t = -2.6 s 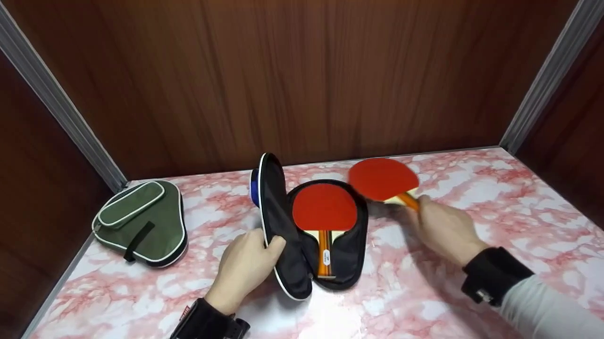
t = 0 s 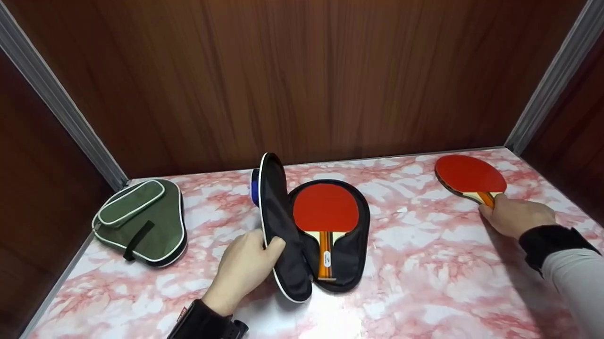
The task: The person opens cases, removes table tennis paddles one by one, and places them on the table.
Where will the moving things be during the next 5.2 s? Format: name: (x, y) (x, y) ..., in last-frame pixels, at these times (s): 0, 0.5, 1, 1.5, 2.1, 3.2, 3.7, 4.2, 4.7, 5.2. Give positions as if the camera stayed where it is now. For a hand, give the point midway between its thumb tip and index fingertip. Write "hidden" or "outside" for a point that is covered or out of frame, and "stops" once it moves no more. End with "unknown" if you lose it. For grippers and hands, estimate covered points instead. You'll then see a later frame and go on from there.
right hand: (498, 209) (498, 209) (499, 212) (442, 191) (349, 237) (329, 255) (342, 248) (348, 237) (350, 233) (352, 233)

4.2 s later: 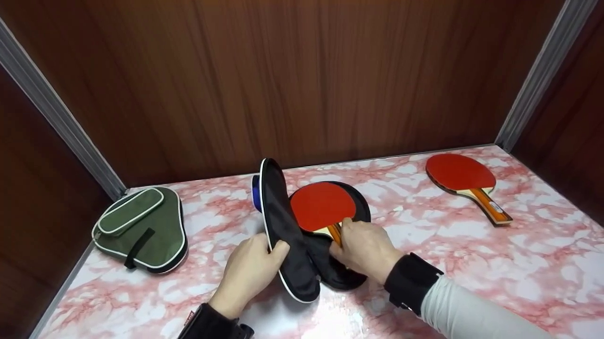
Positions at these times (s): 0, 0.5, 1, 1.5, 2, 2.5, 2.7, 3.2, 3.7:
red table tennis paddle: (326, 216) (325, 214) (324, 214) (325, 211) (334, 208) (373, 189) (392, 185) (438, 173) (467, 169)
right hand: (346, 236) (349, 232) (350, 232) (351, 226) (365, 225) (406, 214) (423, 211) (469, 195) (496, 190)

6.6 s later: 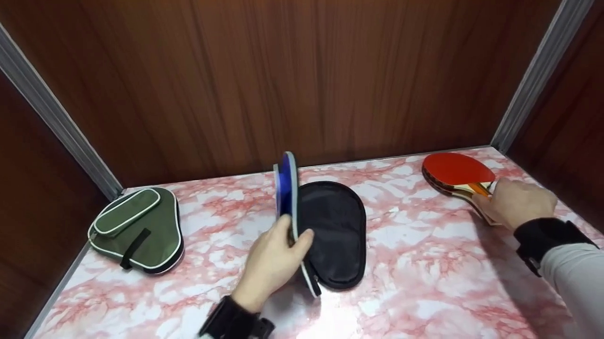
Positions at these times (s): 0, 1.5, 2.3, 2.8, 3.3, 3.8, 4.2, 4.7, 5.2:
blue paddle case: (314, 230) (347, 223) (320, 223) (296, 210) (259, 201) (257, 203) (258, 206) (275, 212) (275, 212)
left hand: (308, 231) (363, 263) (347, 255) (301, 232) (265, 220) (264, 222) (264, 221) (219, 204) (171, 225)
right hand: (492, 199) (385, 200) (378, 207) (377, 210) stops

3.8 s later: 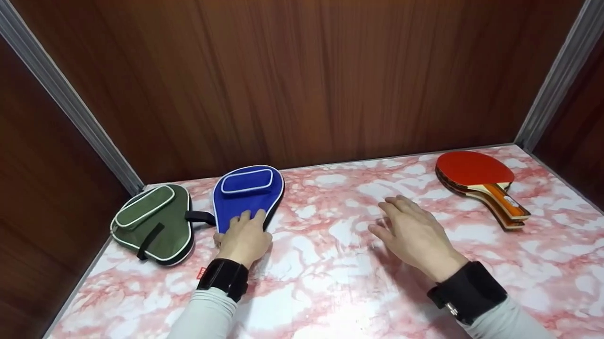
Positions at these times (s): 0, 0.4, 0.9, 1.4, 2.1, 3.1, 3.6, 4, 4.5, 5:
green paddle case: (156, 223) (156, 223) (156, 223) (155, 219) (153, 214) (149, 211) (163, 197) (196, 188) (256, 188) (320, 208)
left hand: (270, 219) (271, 219) (227, 201) (182, 221) (174, 219) (156, 221) (169, 212) (199, 204) (253, 208) (308, 226)

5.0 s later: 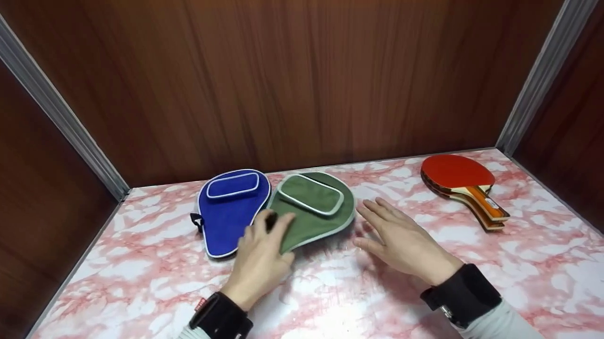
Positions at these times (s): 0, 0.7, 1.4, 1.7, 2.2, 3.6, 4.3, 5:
green paddle case: (308, 211) (336, 236) (334, 234) (340, 232) (347, 238) (358, 260) (352, 264) (349, 261)
left hand: (296, 229) (328, 252) (301, 225) (332, 233) (337, 247) (326, 228) (358, 250) (353, 247)
right hand: (361, 220) (362, 223) (365, 221) (366, 222) (374, 231) (379, 233) (383, 232) (408, 256)

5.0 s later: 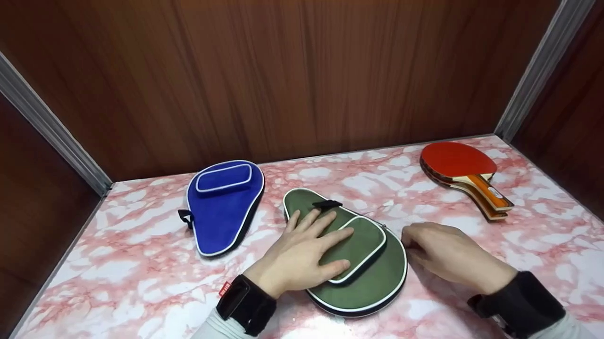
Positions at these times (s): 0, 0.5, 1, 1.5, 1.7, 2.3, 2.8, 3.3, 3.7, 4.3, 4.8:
green paddle case: (349, 256) (349, 256) (349, 255) (348, 255) (348, 255) (347, 254) (339, 254) (336, 249) (336, 248) (335, 247) (333, 239)
right hand: (410, 249) (412, 254) (412, 257) (416, 270) (417, 276) (414, 285) (415, 250) (407, 233) (407, 236) (406, 244) (403, 246)

